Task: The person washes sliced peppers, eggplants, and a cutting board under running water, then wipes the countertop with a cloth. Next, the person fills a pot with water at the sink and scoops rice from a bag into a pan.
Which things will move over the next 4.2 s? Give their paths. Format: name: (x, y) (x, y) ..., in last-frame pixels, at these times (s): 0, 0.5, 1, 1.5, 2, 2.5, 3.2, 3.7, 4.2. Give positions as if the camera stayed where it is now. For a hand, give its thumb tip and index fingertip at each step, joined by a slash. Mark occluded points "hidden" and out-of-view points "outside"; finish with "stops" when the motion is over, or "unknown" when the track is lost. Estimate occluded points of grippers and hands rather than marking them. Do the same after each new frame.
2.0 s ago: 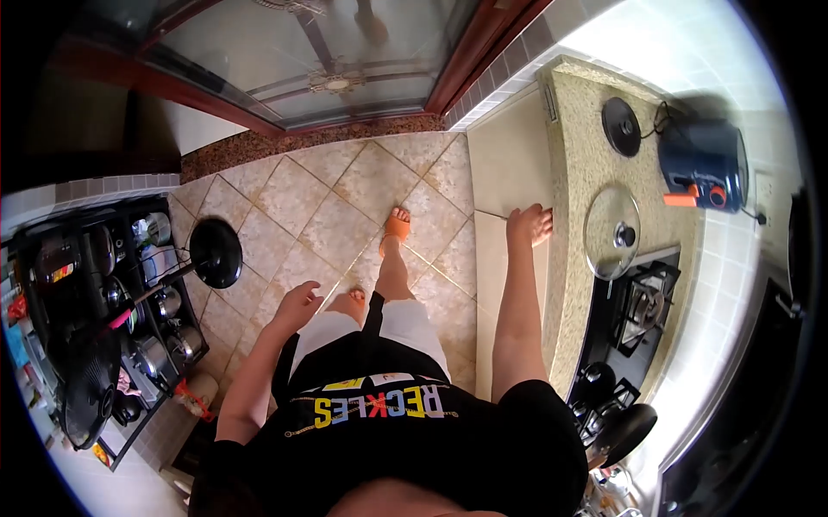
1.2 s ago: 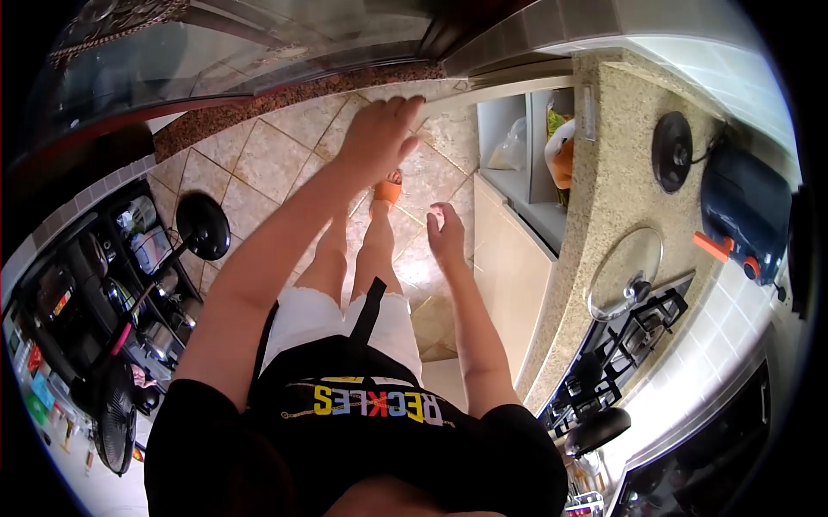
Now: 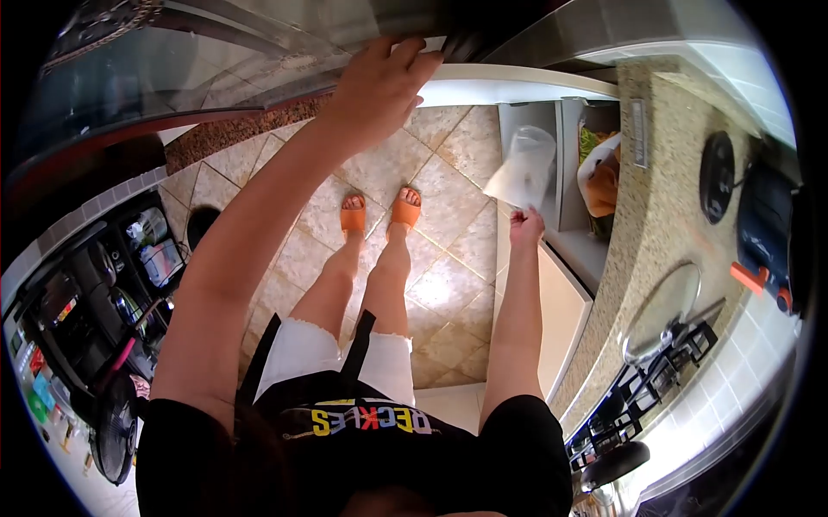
white cabinet door: (511, 85) outside stops
clear plastic bag of rice: (521, 171) (412, 294) (380, 482) outside outside outside (375, 509) (366, 506) (370, 502)
left hand: (414, 91)/(434, 60) (397, 256)/(370, 202) (406, 449)/(401, 446) outside outside outside outside outside outside
right hand: (528, 207)/(529, 203) (438, 358)/(434, 350) (365, 510)/(364, 506) (340, 515)/(341, 512) outside/(333, 515) outside (385, 493)/(392, 491) (373, 490)/(375, 485) (376, 484)/(380, 480)

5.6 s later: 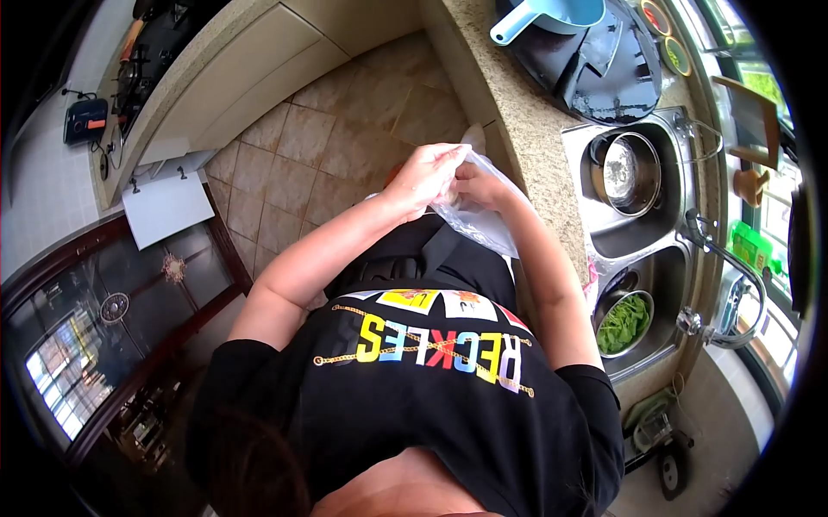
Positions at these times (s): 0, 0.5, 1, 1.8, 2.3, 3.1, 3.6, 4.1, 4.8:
clear plastic bag of rice: (476, 207) (484, 193) (488, 182) (472, 179) (466, 161) (478, 142) (483, 143) (491, 151) (487, 134)
small translucent measuring cup: hidden (464, 174) (461, 161) (486, 162) (470, 134) (469, 138) (490, 131) (534, 124) outside
left hand: (465, 150)/(475, 154) (478, 143)/(478, 136) (481, 121)/(487, 129) (486, 148)/(491, 139) (461, 106)/(486, 88) (458, 95)/(475, 60) (457, 93)/(471, 55) (475, 94)/(484, 56) (457, 92)/(470, 52)
right hand: (448, 184)/(442, 182) (466, 171)/(457, 165) (472, 159)/(462, 151) (507, 164)/(507, 165) (485, 129)/(473, 126) (481, 134)/(472, 126) (508, 131)/(498, 119) (559, 127)/(539, 116) outside

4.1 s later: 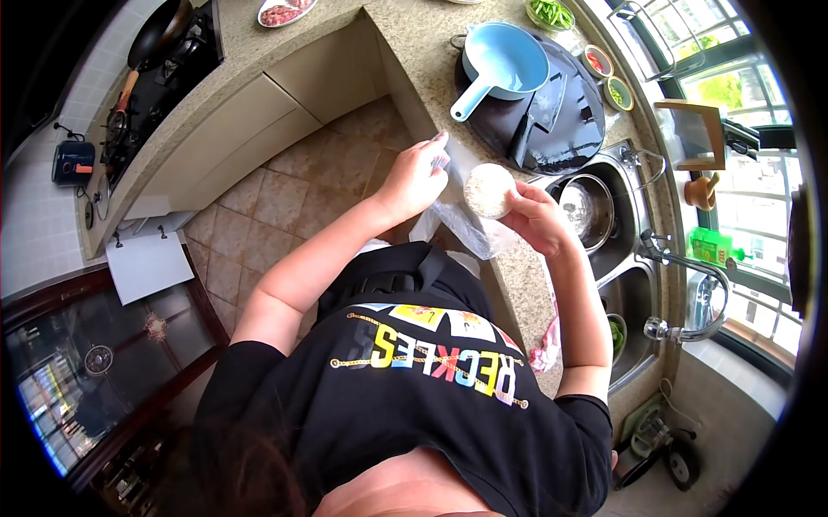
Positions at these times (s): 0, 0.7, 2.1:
small translucent measuring cup: (489, 190) (518, 61) (485, 193)
left hand: (440, 171)/(446, 137) (425, 169)/(434, 133) (426, 180)/(434, 146)
right hand: (509, 190)/(493, 182) (531, 60)/(524, 66) (513, 197)/(493, 189)

